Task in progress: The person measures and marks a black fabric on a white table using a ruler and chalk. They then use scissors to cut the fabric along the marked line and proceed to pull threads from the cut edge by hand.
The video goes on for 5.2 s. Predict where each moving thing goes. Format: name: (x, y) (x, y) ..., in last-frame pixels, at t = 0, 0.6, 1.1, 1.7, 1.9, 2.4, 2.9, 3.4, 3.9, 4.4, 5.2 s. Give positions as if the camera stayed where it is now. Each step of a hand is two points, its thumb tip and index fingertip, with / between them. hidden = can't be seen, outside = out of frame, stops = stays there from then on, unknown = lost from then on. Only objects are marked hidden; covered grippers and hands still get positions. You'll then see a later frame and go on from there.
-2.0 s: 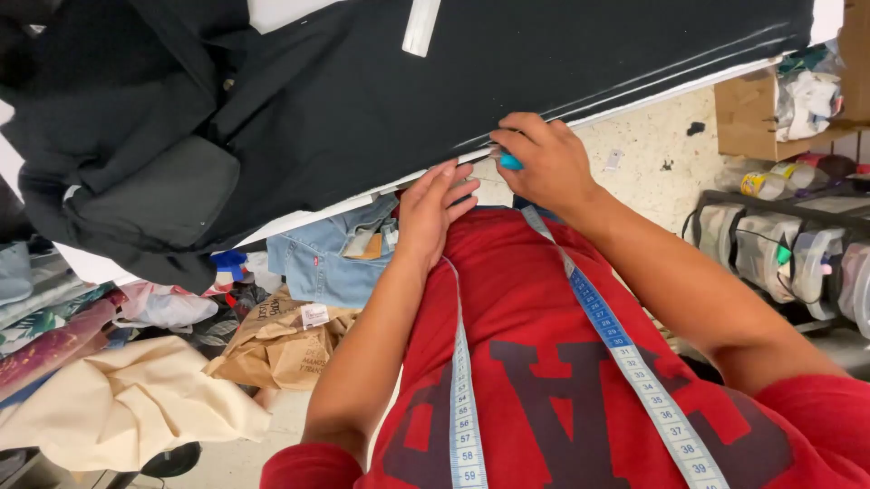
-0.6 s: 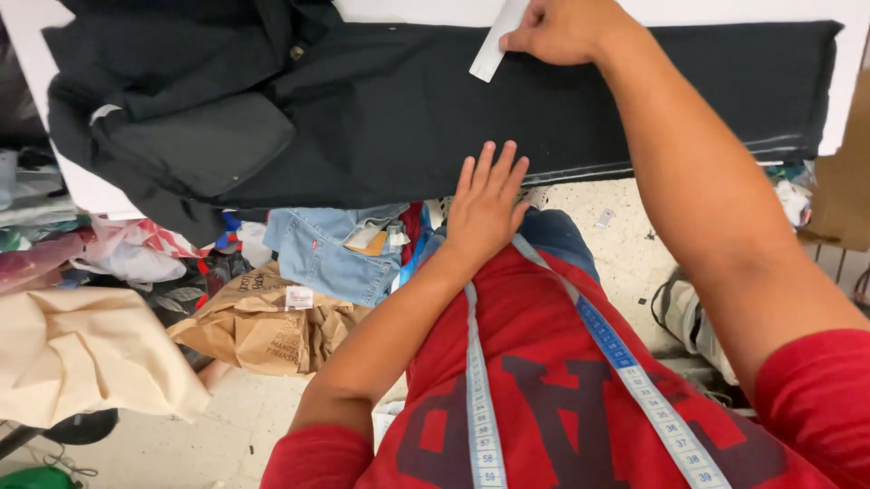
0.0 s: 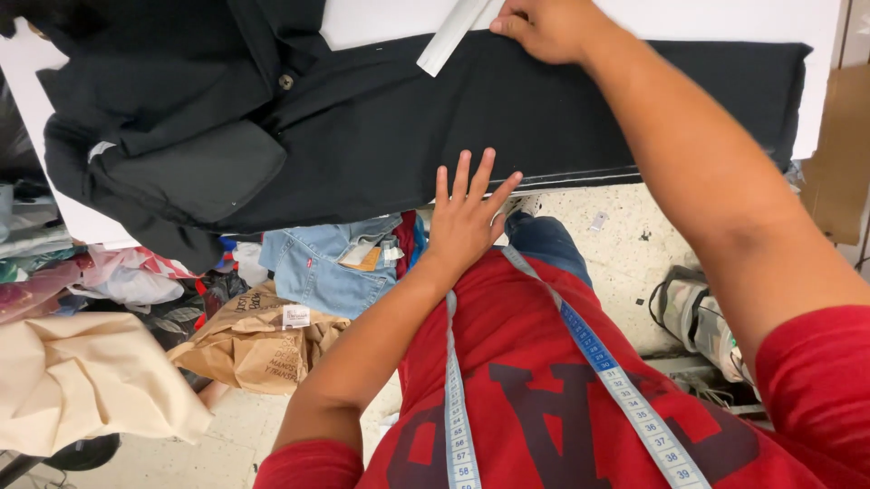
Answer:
black trousers: (387, 129) (397, 133) (402, 132) (409, 128) (416, 129) (448, 123) (465, 121) (471, 123) (476, 124) (492, 113) (475, 121)
left hand: (499, 214)/(520, 171) (490, 213)/(520, 175) (536, 229)/(559, 181) (562, 219)/(587, 172) (589, 211)/(599, 164) (591, 205)/(609, 168) (586, 205)/(619, 163) (664, 191)/(704, 147) (673, 191)/(705, 163) (703, 200)/(737, 176) (703, 214)/(745, 175)

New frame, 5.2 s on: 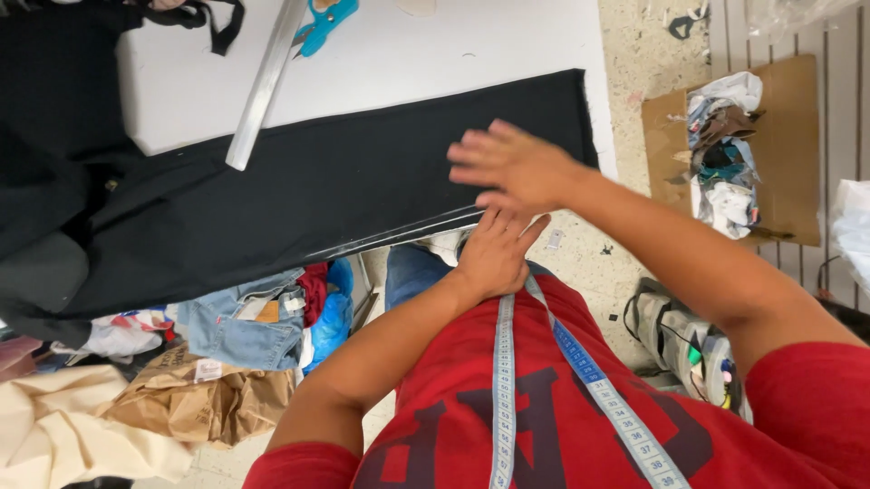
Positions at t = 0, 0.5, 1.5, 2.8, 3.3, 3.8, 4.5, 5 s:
black trousers: (245, 206) (243, 209) (248, 207) (251, 203) (241, 216) (225, 217) (199, 220) (213, 213)
left hand: (523, 257)/(549, 218) (494, 256)/(511, 219) (490, 257)/(516, 213) (380, 266)/(357, 226) (271, 280)/(292, 272) (300, 263)/(308, 272) (272, 270)/(276, 287) (296, 235)/(281, 180)
right hand: (480, 198)/(455, 172) (432, 204)/(402, 173) (523, 134)/(506, 96) (575, 225)/(563, 201) (576, 223)/(570, 201) (572, 225)/(567, 202) (564, 218)/(562, 198) (583, 218)/(574, 194)

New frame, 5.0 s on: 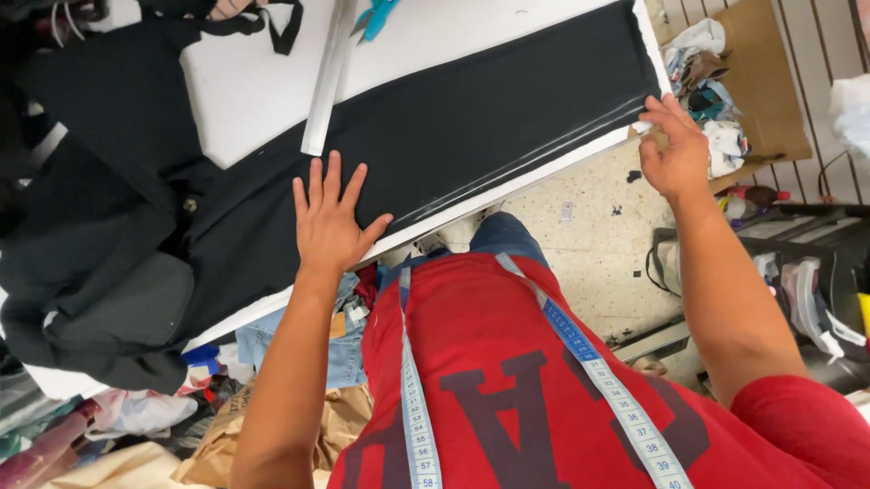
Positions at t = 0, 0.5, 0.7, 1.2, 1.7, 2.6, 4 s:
black trousers: (313, 204) (314, 196) (314, 195) (316, 199) (313, 198) (298, 209) (319, 230)
left hand: (389, 214)/(363, 164) (397, 220)/(364, 162) (396, 221)/(362, 164) (392, 218)/(362, 167) (401, 241)/(390, 208) (285, 77)/(261, 53) (357, 101)/(342, 117)
right hand: (655, 138)/(642, 118) (669, 136)/(662, 108) (662, 141)/(662, 109) (660, 143)/(662, 110) (627, 142)/(634, 112) (421, 234)/(425, 234) (421, 235)/(422, 230)

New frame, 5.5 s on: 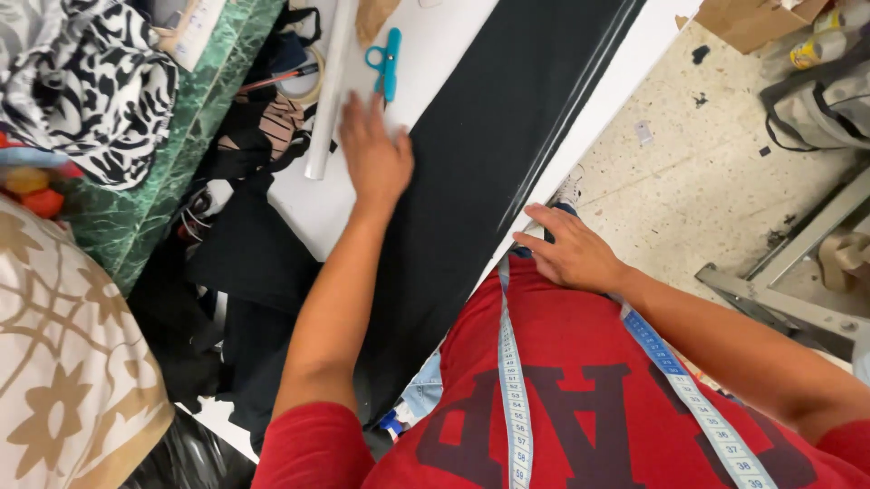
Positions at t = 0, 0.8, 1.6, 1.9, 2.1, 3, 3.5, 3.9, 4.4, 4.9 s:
metal ruler: (333, 82) (470, 79) (562, 118) (561, 117) (560, 118) (555, 130) (552, 131) (550, 130) (555, 118) (587, 63)
white tailor's chalk: hidden outside outside outside outside outside outside outside outside (515, 43)
left hand: (401, 131)/(374, 94) (416, 153)/(413, 149) (555, 123)/(581, 86) (555, 115)/(581, 79) (555, 118)/(583, 82) (541, 137)/(580, 84) (531, 177)/(581, 84) (529, 176)/(580, 83) (520, 181)/(578, 79) (517, 182)/(570, 90)
right hand: (534, 251)/(512, 236) (576, 216)/(576, 200) (506, 245)/(505, 203) (505, 238)/(506, 202) (502, 238)/(504, 202) (510, 253)/(498, 226) (513, 244)/(506, 222) (531, 227)/(525, 217) (590, 74)/(584, 62) (431, 9)/outside

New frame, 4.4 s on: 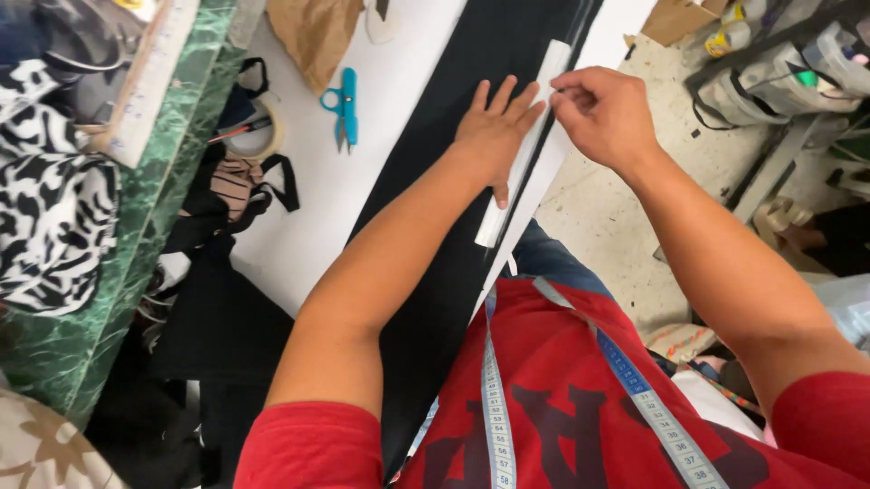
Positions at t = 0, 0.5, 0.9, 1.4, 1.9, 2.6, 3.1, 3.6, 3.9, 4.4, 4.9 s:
black trousers: (415, 299) (415, 299) (415, 299) (415, 299) (415, 299) (415, 299) (415, 299) (415, 299) (415, 299) (398, 299) (395, 288)
metal ruler: (525, 143) (550, 86) (527, 144) (521, 156) (523, 155) (500, 190) (506, 175) (470, 161) (346, 199) (342, 219) (342, 219)
turquoise thread snips: (345, 106) (345, 106) (345, 106) (345, 106) (345, 106) (345, 106) (345, 106) (345, 106) (345, 106) (345, 106) (327, 102)
white tailor's chalk: (383, 24) (476, 74) (558, 119) (536, 164) (521, 230) (500, 235) (488, 283) (535, 136) (435, 115) (390, 81) (390, 81)
left hand: (499, 208)/(541, 101) (496, 208)/(534, 112) (498, 207)/(539, 108) (497, 208)/(542, 102) (501, 209)/(543, 107) (469, 262)/(501, 180) (472, 242)/(503, 186) (423, 233)/(423, 219) (311, 275)/(304, 261) (458, 282)/(443, 273) (461, 326)/(460, 347)
right hand: (557, 99)/(549, 88) (381, 40)/(400, 18) (548, 107)/(558, 98) (537, 155)/(541, 150) (518, 233)/(518, 224) (500, 230)/(507, 223) (484, 272)/(487, 273) (533, 144)/(537, 119) (437, 122)/(435, 95) (425, 88)/(417, 79) (357, 73)/(351, 80)

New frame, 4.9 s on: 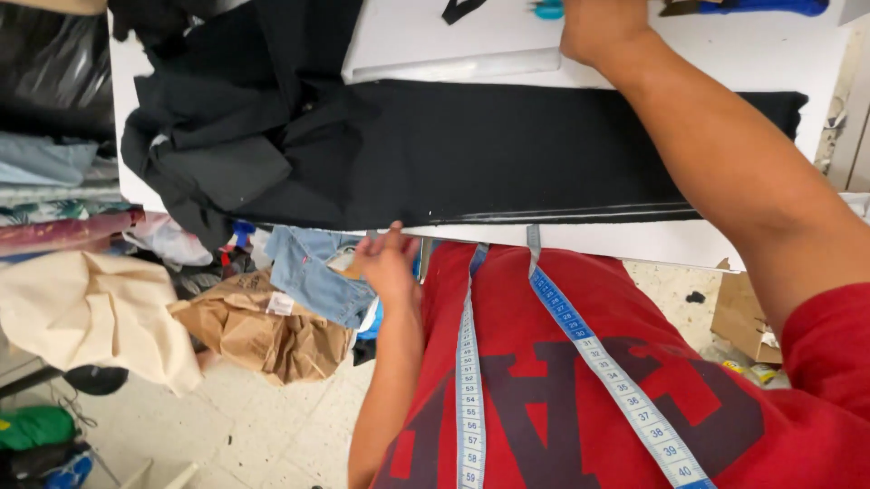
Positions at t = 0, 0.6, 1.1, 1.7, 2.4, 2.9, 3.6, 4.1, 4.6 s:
turquoise thread snips: (551, 9) (584, 176) (612, 150) (614, 149) (610, 151) (577, 170) (478, 260) (495, 251) (471, 255)
left hand: (394, 225)/(374, 234) (399, 221)/(399, 229) (375, 220)/(386, 214) (389, 218)/(385, 227) (431, 214)/(433, 219) (429, 212)/(435, 218) (431, 214)/(438, 218) (454, 208)/(469, 218) (437, 213)/(443, 221)
right hand: (589, 28)/(580, 25) (567, 190)/(563, 177) (596, 150)/(594, 146) (599, 144)/(598, 142) (595, 144)/(594, 142) (566, 159)/(570, 166) (471, 235)/(454, 241) (491, 223)/(486, 257) (466, 229)/(454, 245)

